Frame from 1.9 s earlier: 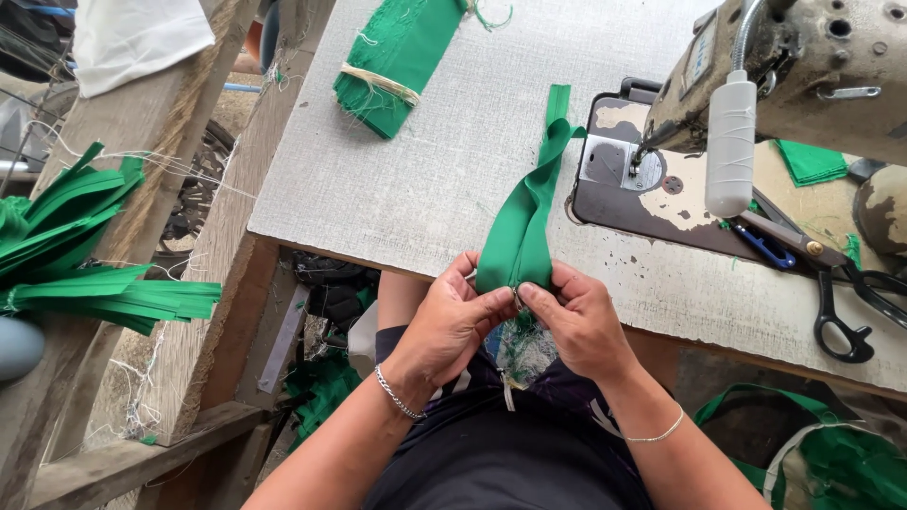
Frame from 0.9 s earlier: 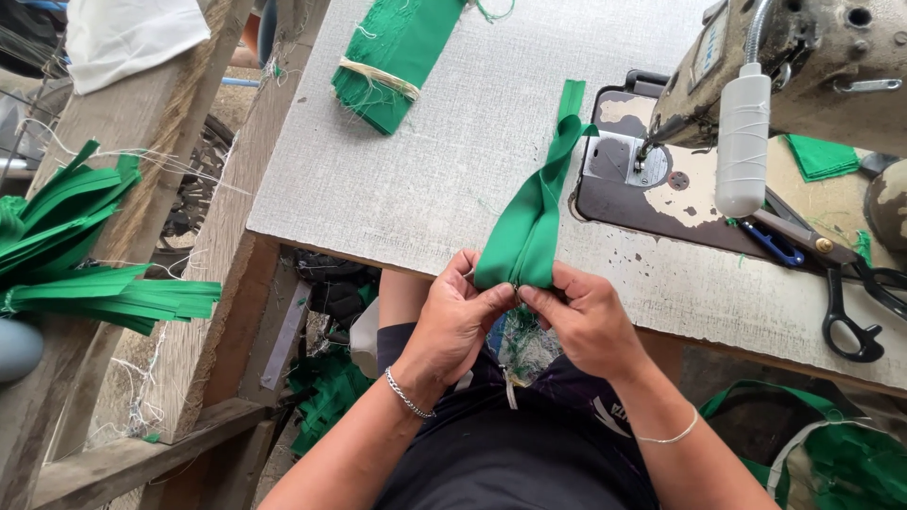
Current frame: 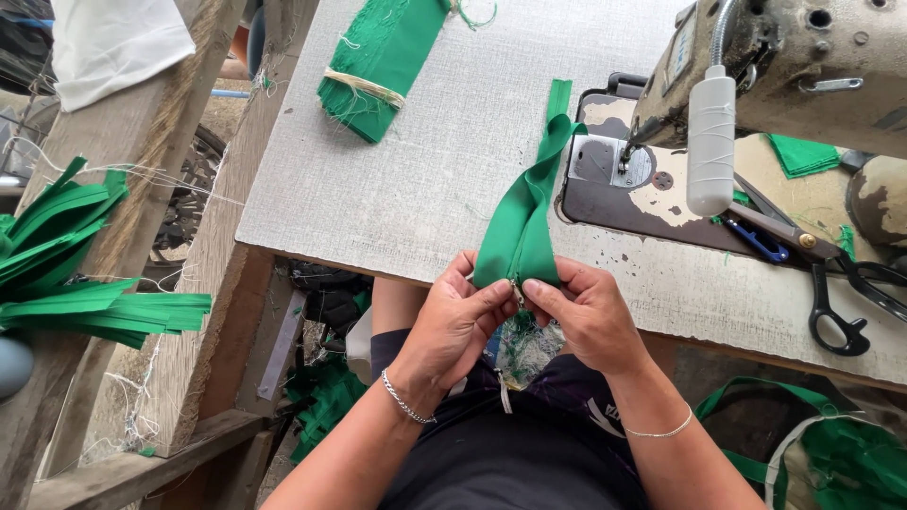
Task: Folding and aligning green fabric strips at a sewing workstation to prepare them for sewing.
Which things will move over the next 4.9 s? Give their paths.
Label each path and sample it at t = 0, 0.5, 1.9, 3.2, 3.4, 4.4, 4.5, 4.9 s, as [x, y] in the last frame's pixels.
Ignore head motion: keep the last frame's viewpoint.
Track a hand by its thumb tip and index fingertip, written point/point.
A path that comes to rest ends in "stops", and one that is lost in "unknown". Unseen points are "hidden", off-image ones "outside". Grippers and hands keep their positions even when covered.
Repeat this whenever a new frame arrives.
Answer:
green fabric zipper strip: [529, 204] [528, 202] [656, 184] [660, 152] [664, 153] [679, 150] [680, 150] [672, 148]
left hand: [511, 280]/[495, 270] [508, 279]/[488, 275] [622, 205]/[592, 195] [652, 172]/[648, 158] [674, 176]/[665, 160] [714, 178]/[692, 152] [720, 177]/[698, 152] [688, 169]/[667, 148]
right hand: [532, 284]/[522, 285] [530, 286]/[524, 282] [632, 211]/[629, 211] [670, 165]/[663, 173] [662, 175]/[658, 180] [686, 178]/[660, 184] [680, 174]/[657, 182] [667, 177]/[655, 181]

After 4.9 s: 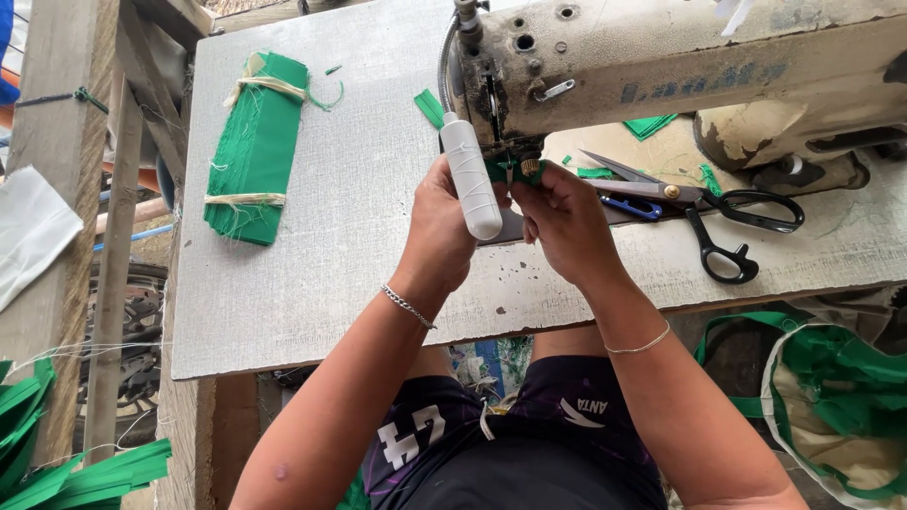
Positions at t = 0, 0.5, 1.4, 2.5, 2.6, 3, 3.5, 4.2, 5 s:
green fabric zipper strip: [505, 170] [505, 176] [508, 173] [448, 215] [440, 217] [434, 218] [433, 222] [434, 220] [446, 221]
small metal zipper slider: hidden hidden hidden [470, 289] [462, 296] [451, 307] [452, 305] [449, 308] [446, 311]
left hand: [513, 188]/[493, 175] [512, 188]/[488, 177] [520, 190]/[486, 166] [453, 290]/[429, 294] [448, 301]/[424, 304] [442, 304]/[425, 304] [442, 318]/[440, 290] [430, 303]/[440, 306] [437, 309]/[447, 307]
right hand: [519, 192]/[512, 197] [517, 199]/[512, 214] [520, 192]/[518, 195] [510, 274]/[508, 247] [484, 294]/[474, 264] [457, 306]/[451, 306] [468, 294]/[458, 309] [437, 306]/[441, 314] [449, 315]/[445, 316]

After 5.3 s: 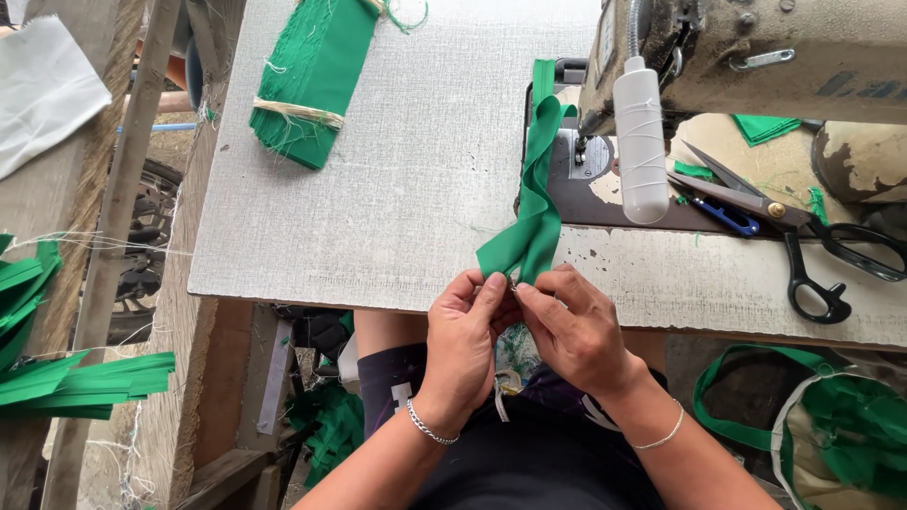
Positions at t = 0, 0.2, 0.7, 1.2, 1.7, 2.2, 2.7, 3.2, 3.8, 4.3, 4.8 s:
green fabric zipper strip: [536, 184] [535, 181] [532, 182] [535, 182] [548, 188] [557, 190] [561, 203] [559, 200] [557, 200] [551, 202] [542, 209]
small metal zipper slider: [512, 285] [515, 282] [534, 278] [530, 292] [548, 297] [568, 302] [580, 311] [584, 311] [591, 311] stops
left hand: [500, 276]/[510, 277] [504, 280]/[516, 282] [513, 277]/[525, 276] [523, 281]/[531, 277] [520, 261]/[528, 254] [547, 283]/[553, 283] [575, 308]/[576, 314] [586, 301]/[577, 314] [583, 305]/[578, 303] [578, 310]/[571, 309] [582, 309]/[581, 320]
right hand: [522, 292]/[515, 292] [528, 289]/[522, 287] [549, 279]/[542, 280] [540, 294]/[531, 295] [543, 327]/[536, 324] [571, 306]/[572, 306] [590, 307]/[580, 303] [586, 313]/[581, 311] [599, 314]/[597, 311] stops

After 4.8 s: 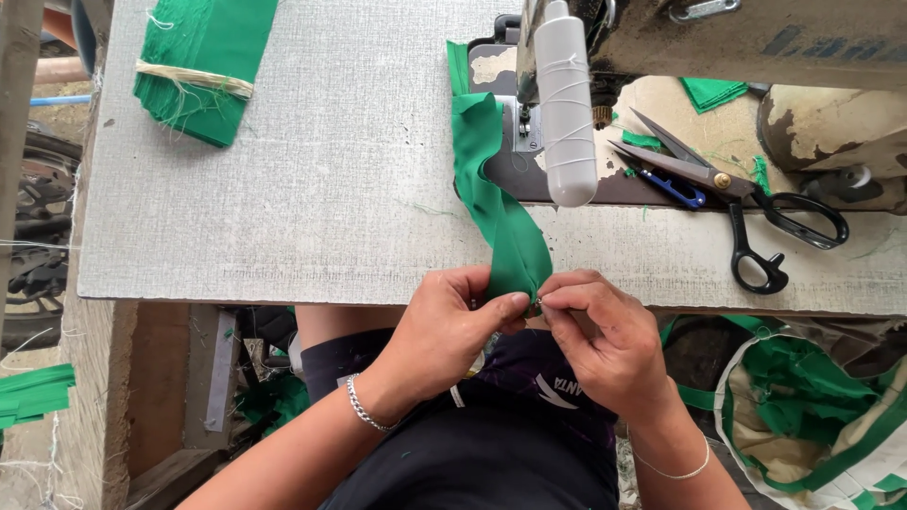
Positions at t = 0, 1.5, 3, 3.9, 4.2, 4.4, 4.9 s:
green fabric zipper strip: [483, 190] [478, 200] [474, 202] [477, 193] [475, 187] [469, 175] [461, 149]
small metal zipper slider: [539, 302] [523, 306] [484, 304] [485, 296] [483, 288] [477, 277] [472, 255]
left hand: [528, 299]/[528, 310] [516, 304]/[491, 328] [484, 310]/[488, 322] [483, 298]/[487, 306] [479, 294]/[475, 276] [469, 281]/[449, 239] [473, 258]/[470, 251]
right hand: [545, 303]/[545, 305] [529, 309]/[527, 310] [495, 306]/[486, 309] [499, 297]/[495, 304] [500, 286]/[491, 301] [494, 269]/[481, 286] [489, 243]/[479, 253]

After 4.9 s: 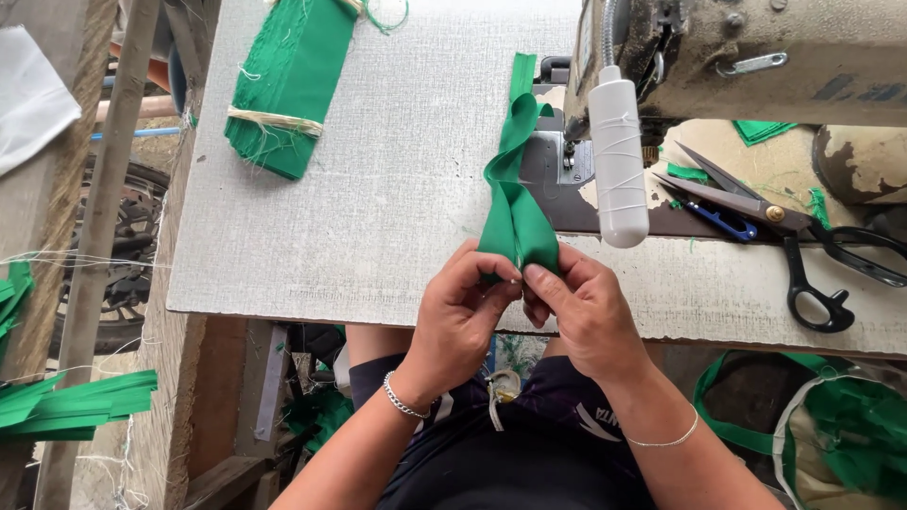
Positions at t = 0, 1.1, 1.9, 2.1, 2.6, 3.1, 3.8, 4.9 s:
green fabric zipper strip: [509, 181] [506, 191] [509, 189] [527, 190] [531, 195] [537, 200] [539, 197] [599, 192]
left hand: [519, 284]/[516, 277] [504, 296]/[501, 296] [511, 300]/[509, 299] [512, 297]/[509, 296] [510, 298]/[506, 295] [503, 297]/[499, 298] [514, 293]/[510, 286] [596, 235]/[589, 228]
right hand: [533, 269]/[523, 278] [530, 294]/[523, 279] [532, 290]/[527, 298] [531, 288]/[528, 298] [524, 289]/[518, 295] [521, 299]/[509, 282] [529, 293]/[518, 299] [587, 235]/[576, 243]

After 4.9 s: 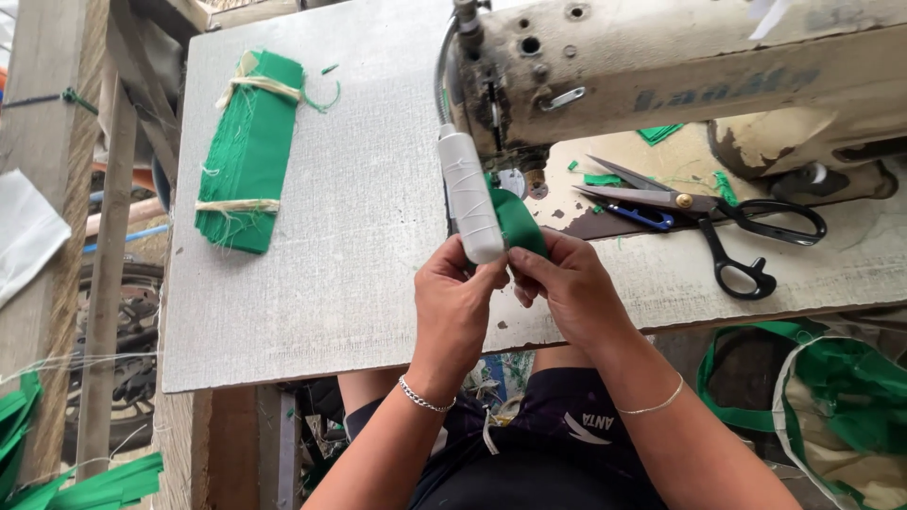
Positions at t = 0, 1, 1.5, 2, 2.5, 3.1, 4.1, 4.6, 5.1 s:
green fabric zipper strip: [513, 215] [509, 181] [515, 206] [530, 225] [464, 190] [465, 233] [441, 281] [413, 291] [412, 293]
small metal zipper slider: hidden [513, 181] [510, 190] [515, 185] [511, 212] [506, 242] hidden hidden hidden
left hand: [511, 253]/[507, 248] [512, 193]/[491, 190] [517, 237]/[496, 225] [537, 282]/[501, 265] [481, 195]/[467, 189] [459, 225]/[445, 214] [302, 281]/[311, 285] [283, 296]/[272, 301] [458, 330]/[466, 323]
right hand: [517, 253]/[509, 263] [522, 200]/[524, 204] [518, 240]/[517, 247] [540, 251]/[545, 266] [553, 203]/[556, 214] [543, 249]/[558, 265] [548, 272]/[553, 283] [518, 281]/[544, 299] [508, 278]/[544, 306]

